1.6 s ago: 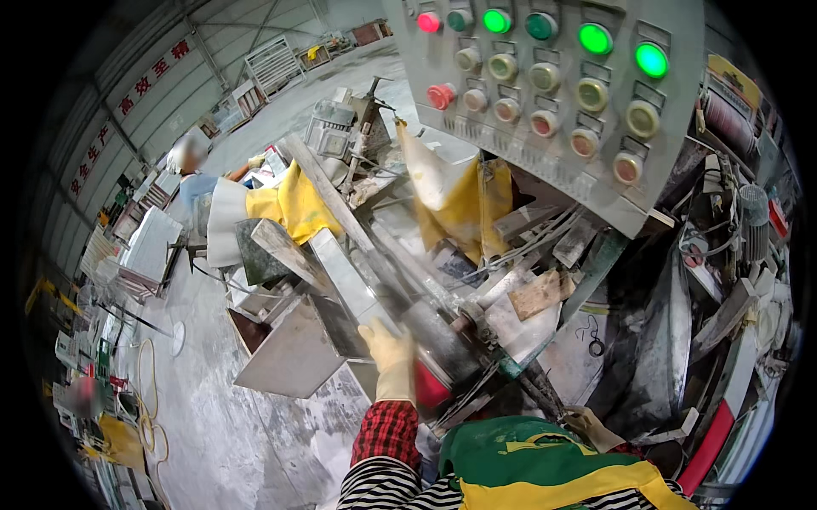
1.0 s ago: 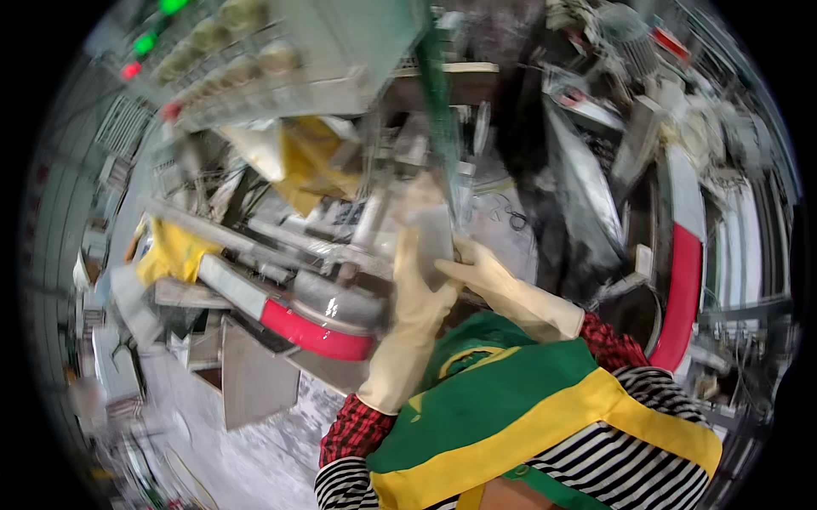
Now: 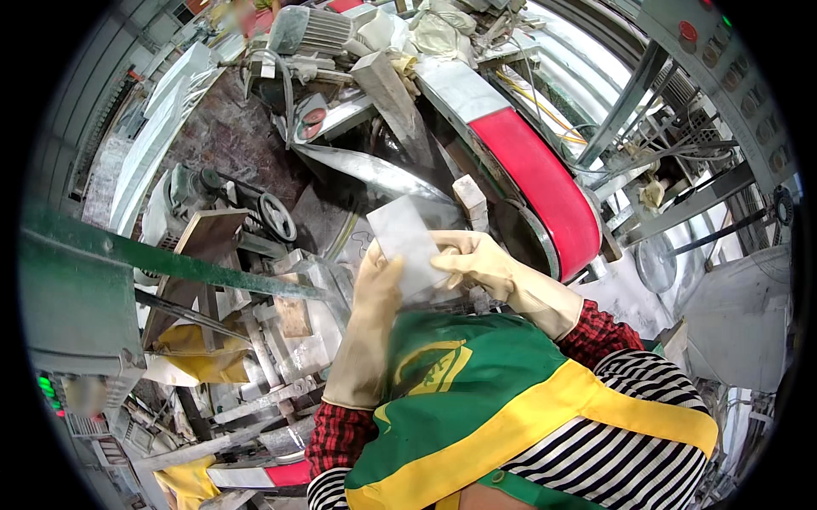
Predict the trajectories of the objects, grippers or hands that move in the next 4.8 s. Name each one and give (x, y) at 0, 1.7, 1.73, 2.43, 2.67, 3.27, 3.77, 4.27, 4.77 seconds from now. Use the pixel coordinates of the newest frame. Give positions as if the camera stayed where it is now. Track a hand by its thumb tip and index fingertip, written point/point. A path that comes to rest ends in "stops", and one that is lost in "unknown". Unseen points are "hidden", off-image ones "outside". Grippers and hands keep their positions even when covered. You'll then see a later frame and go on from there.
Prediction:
small white marble tile: (406, 245) (502, 111) (502, 111) hidden hidden hidden hidden hidden hidden
small white marble tile: hidden (264, 476) (264, 476) (280, 472) (274, 437) (447, 167) (508, 133) (504, 121) hidden
left hand: (401, 254)/(397, 232) (271, 444)/(261, 465) (271, 449)/(259, 475) (290, 457)/(283, 474) (301, 430)/(276, 441) (335, 330)/(328, 315) (285, 406)/(281, 403) (298, 410)/(293, 405) (262, 463)/(259, 484)
right hand: (433, 262)/(419, 244) (513, 136)/(509, 127) (512, 137)/(508, 127) (404, 240)/(400, 232) (369, 297)/(360, 288) (463, 176)/(460, 163) (502, 142)/(518, 138) (523, 128)/(509, 135) (406, 248)/(400, 238)

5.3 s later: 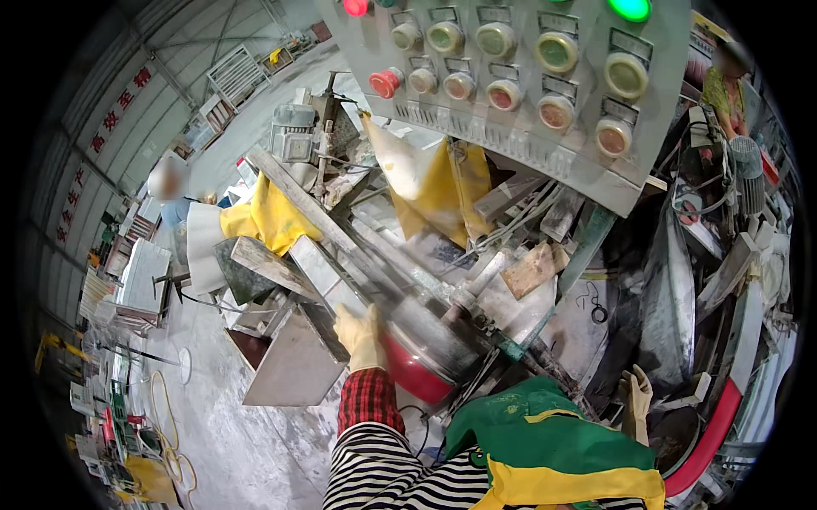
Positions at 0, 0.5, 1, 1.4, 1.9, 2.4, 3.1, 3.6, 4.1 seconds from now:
small white marble tile: (346, 301) (404, 354) (633, 338) (688, 374) (704, 382) (729, 384) (728, 388) (736, 383) (736, 383)
left hand: (375, 309)/(339, 307) (430, 368)/(391, 348) (604, 352)/(594, 328) (661, 378)/(665, 365) (690, 362)/(689, 347) (655, 379)/(653, 361) (494, 286)/(490, 283) (388, 290)/(369, 291) (357, 302)/(338, 307)
right hand: (634, 374)/(635, 365) (599, 365)/(597, 354) (633, 354)/(633, 327) (694, 358)/(692, 341) (693, 407)/(693, 380) (717, 388)/(723, 386) (726, 397)/(726, 393) (653, 374)/(657, 364) (636, 373)/(639, 364)

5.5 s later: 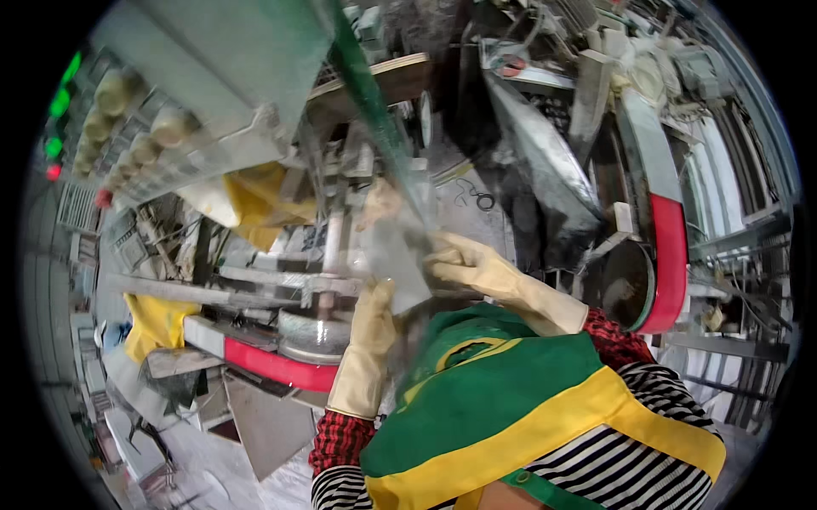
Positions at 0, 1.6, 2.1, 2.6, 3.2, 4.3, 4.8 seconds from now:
small white marble tile: (398, 265) (664, 207) (662, 209) (678, 215) hidden hidden hidden
small white marble tile: hidden hidden hidden (229, 334) (229, 334) (274, 350) (317, 368)
left hand: (387, 285)/(392, 270) (557, 257)/(548, 240) (444, 247)/(439, 239) (281, 320)/(271, 325) (246, 333)/(222, 344) (289, 341)/(247, 344) (319, 355)/(274, 351)
right hand: (444, 270)/(436, 237) (645, 219)/(651, 212) (642, 210)/(649, 211) (649, 213)/(652, 209) (579, 208)/(579, 197) (508, 239)/(505, 226) (486, 264)/(477, 251)

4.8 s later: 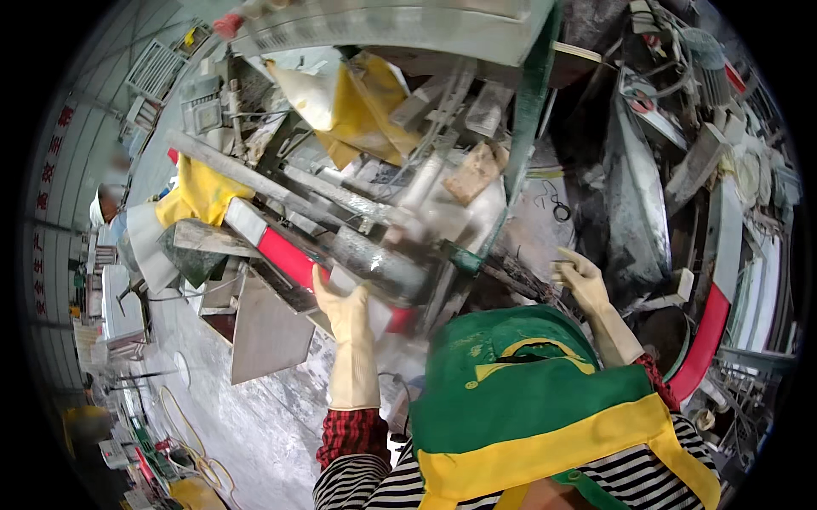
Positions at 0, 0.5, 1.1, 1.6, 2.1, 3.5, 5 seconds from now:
small white marble tile: (359, 297) (570, 256) (646, 259) (669, 277) (716, 297) hidden hidden
left hand: (369, 284)/(321, 264) (560, 223)/(554, 203) (655, 224)/(648, 208) (672, 242)/(666, 219) (624, 264)/(620, 241) (297, 236)/(276, 250) (286, 228)/(260, 222)
right hand: (560, 264)/(555, 249) (590, 274)/(583, 243) (656, 289)/(651, 260) (685, 310)/(673, 279) (706, 296)/(710, 299) (602, 236)/(603, 222) (563, 262)/(564, 248)

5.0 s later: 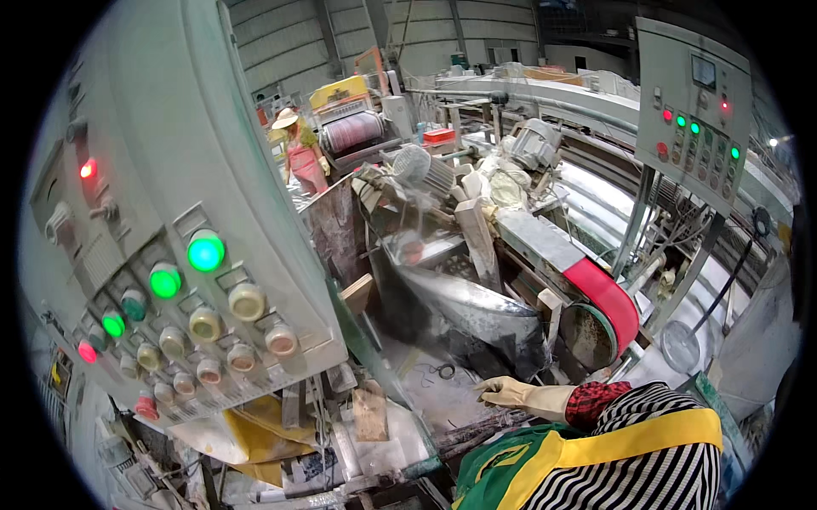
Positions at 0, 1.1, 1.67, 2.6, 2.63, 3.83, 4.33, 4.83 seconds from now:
small white marble tile: hidden (430, 406) (510, 343) (538, 307) (543, 299) (576, 261) (576, 261) hidden
left hand: outside (418, 417)/(393, 418) (492, 352)/(490, 347) (530, 318)/(515, 312) (539, 324)/(525, 315) (345, 490)/(337, 489) outside outside
right hand: (481, 397)/(472, 390) (465, 399)/(448, 403) (511, 338)/(509, 345) (554, 317)/(539, 316) (555, 312)/(541, 310) (544, 290)/(540, 284) (486, 362)/(475, 356) (477, 374)/(467, 368)

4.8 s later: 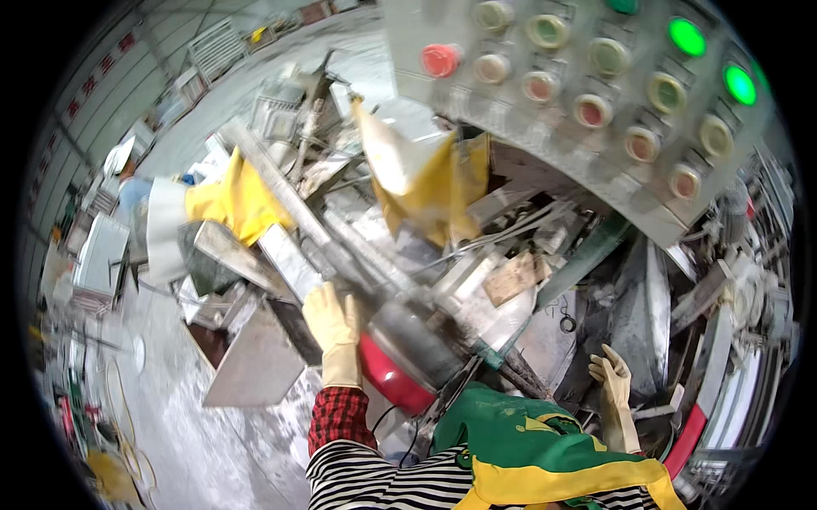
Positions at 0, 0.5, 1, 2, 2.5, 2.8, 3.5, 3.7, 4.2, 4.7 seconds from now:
small white marble tile: (313, 288) (313, 288) (322, 307) (556, 331) (679, 395) (694, 399) (708, 407) stops
left hand: (350, 299)/(327, 283) (331, 280)/(310, 264) (334, 313)/(314, 284) (536, 351)/(558, 346) (606, 378)/(613, 376) (579, 362)/(585, 358) (483, 311)/(475, 298) (401, 304)/(382, 283) (376, 335)/(355, 320) (399, 328)/(386, 328)
right hand: (605, 359)/(605, 346) (579, 339)/(578, 327) (589, 349)/(587, 336) (568, 340)/(547, 338) (673, 399)/(680, 395) (689, 404)/(692, 403) (693, 410)/(696, 412) (672, 382)/(675, 377) (617, 209)/(643, 172) (639, 163)/(652, 146)

